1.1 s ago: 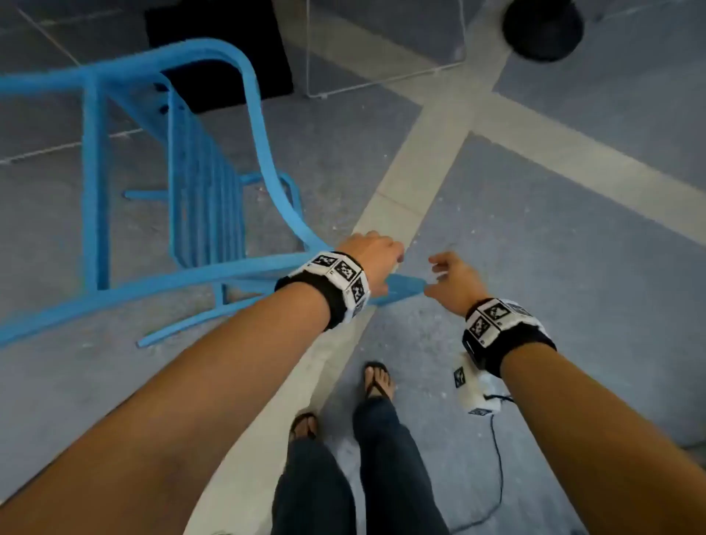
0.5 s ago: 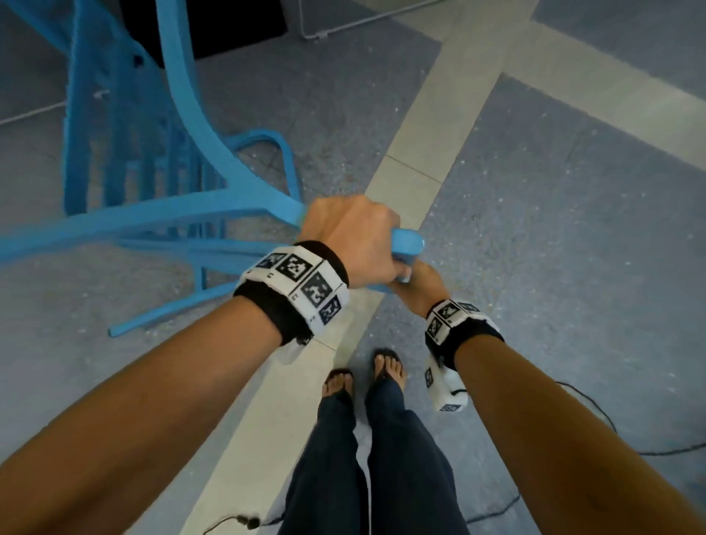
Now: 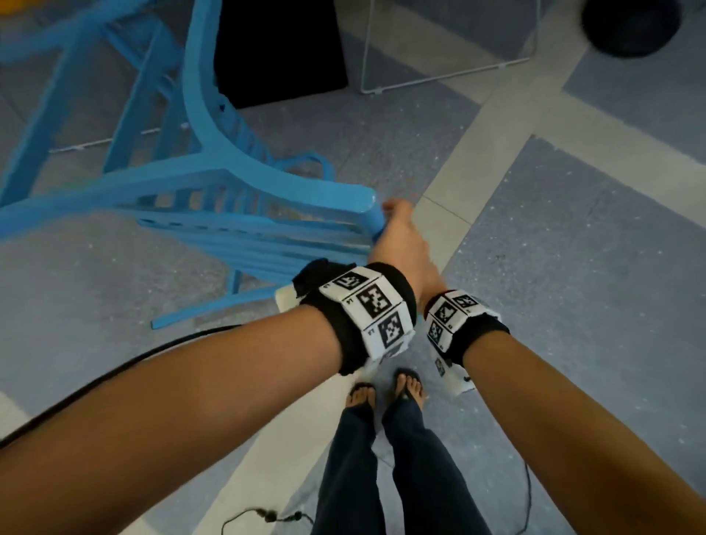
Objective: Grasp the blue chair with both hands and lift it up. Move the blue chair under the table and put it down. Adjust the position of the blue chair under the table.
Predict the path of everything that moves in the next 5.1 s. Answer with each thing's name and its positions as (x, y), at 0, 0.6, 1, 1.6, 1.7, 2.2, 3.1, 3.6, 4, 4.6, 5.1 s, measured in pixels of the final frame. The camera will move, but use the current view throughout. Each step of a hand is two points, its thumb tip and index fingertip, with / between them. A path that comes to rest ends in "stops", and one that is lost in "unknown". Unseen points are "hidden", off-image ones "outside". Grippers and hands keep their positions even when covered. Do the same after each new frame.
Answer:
blue slatted chair: (204, 182) (110, 177) (53, 172) (95, 233) (102, 238) (77, 237) (90, 28) outside outside outside outside
left hand: (412, 254)/(400, 241) (240, 275)/(229, 304) (141, 280)/(70, 260) (49, 358)/outside (71, 360)/(19, 346) outside (23, 71)/(46, 122) (8, 19)/(3, 53) outside outside outside
right hand: (377, 272)/(379, 255) (329, 298)/(349, 292) (319, 211)/(344, 179) (251, 288)/(264, 264) (264, 294)/(273, 273) (292, 238)/(339, 270) (184, 43)/(227, 65) outside/(214, 34) outside/(252, 14) outside/(281, 39) outside

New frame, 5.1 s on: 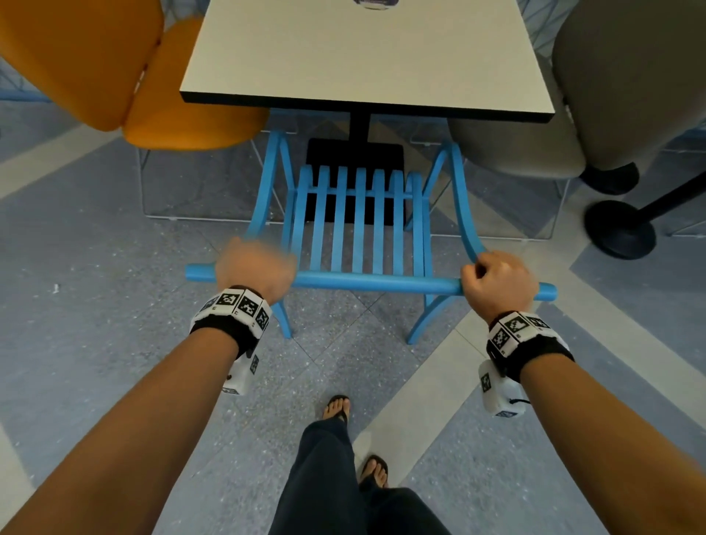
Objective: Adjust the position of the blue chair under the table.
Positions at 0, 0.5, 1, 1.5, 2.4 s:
blue slatted chair: (360, 235) (353, 233) (349, 233) (338, 231) (346, 237)
left hand: (286, 253)/(270, 274) (234, 246)/(227, 266) (224, 256)/(218, 285) (275, 255)/(268, 276) (285, 264)/(276, 283)
right hand: (473, 266)/(477, 282) (506, 269)/(501, 284) (500, 270)/(495, 286) (445, 267)/(448, 284) (454, 274)/(461, 293)

